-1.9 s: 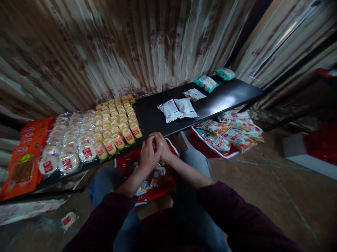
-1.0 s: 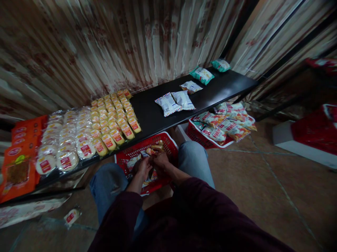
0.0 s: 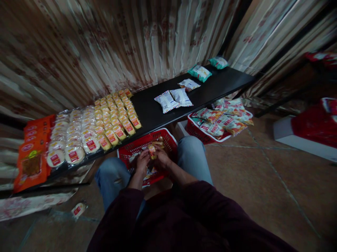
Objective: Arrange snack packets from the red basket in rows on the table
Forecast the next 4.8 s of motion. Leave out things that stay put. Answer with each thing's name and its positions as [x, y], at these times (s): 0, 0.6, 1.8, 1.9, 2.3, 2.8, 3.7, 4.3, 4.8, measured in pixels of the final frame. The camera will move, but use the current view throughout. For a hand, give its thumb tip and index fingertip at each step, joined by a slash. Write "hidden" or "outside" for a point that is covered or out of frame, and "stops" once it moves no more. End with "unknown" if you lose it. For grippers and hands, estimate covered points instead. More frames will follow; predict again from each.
small yellow cake packet with red label: [152, 152] [153, 160] [145, 160] [145, 160] [145, 162] [143, 163] [147, 157] [150, 156] [154, 154]
left hand: [151, 155]/[149, 151] [150, 165]/[149, 159] [148, 164]/[147, 158] [147, 164]/[147, 159] [144, 164]/[144, 160] unknown
right hand: [153, 153]/[151, 146] [155, 161]/[154, 155] [153, 162]/[150, 158] [153, 161]/[151, 157] [152, 160]/[150, 157] [149, 163]/[146, 159] unknown

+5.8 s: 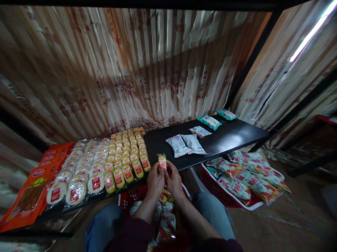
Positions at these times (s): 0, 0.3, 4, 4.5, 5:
small yellow cake packet with red label: [162, 162] [161, 156] hidden [143, 134] [143, 134]
left hand: [162, 168]/[162, 163] [162, 162]/[160, 156] unknown

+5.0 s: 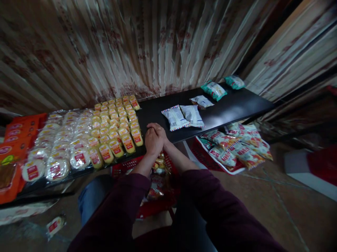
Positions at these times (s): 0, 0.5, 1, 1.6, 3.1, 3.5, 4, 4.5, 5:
small yellow cake packet with red label: hidden hidden hidden [146, 166] [143, 183] [141, 189] stops
left hand: [157, 130]/[156, 130] [164, 173]/[163, 166] [149, 172]/[149, 171] [149, 176]/[148, 170] [144, 183]/[143, 178] [141, 188]/[142, 186] [139, 190]/[140, 188] [141, 191]/[141, 188] [141, 187]/[139, 184]
right hand: [151, 129]/[146, 128] [154, 166]/[149, 161] [153, 170]/[152, 164] [151, 170]/[150, 169] unknown

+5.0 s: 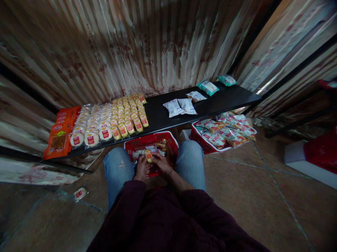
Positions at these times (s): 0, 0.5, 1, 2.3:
small yellow cake packet with red label: [148, 156] [151, 154] [151, 150] [157, 123]
left hand: [148, 156]/[146, 156] [151, 157]/[148, 153] [151, 154]/[148, 152] [154, 132]/[154, 125]
right hand: [151, 159]/[151, 155] [153, 156]/[154, 153] [154, 154]/[153, 150] [160, 128]/[160, 123]

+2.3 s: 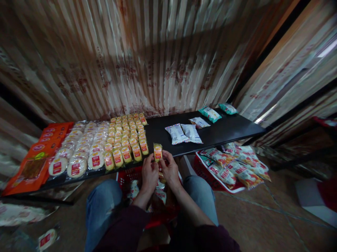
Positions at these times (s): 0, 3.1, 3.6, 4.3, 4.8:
small yellow cake packet with red label: [158, 152] hidden [146, 124] stops

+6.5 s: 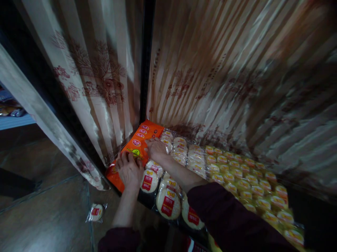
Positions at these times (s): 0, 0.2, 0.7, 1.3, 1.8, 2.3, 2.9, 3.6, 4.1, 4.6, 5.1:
left hand: [136, 158]/[131, 153] [140, 151]/[137, 142] [136, 150]/[134, 142] [137, 148]/[137, 140] [145, 147]/[142, 141] [143, 146]/[141, 142] stops
right hand: [146, 149]/[145, 145] [146, 143]/[144, 138] [145, 140]/[146, 147] [150, 141]/[148, 142] [152, 137]/[148, 135] [154, 137]/[150, 132] [158, 133]/[157, 127] [158, 129]/[157, 132] [155, 131]/[158, 129] unknown

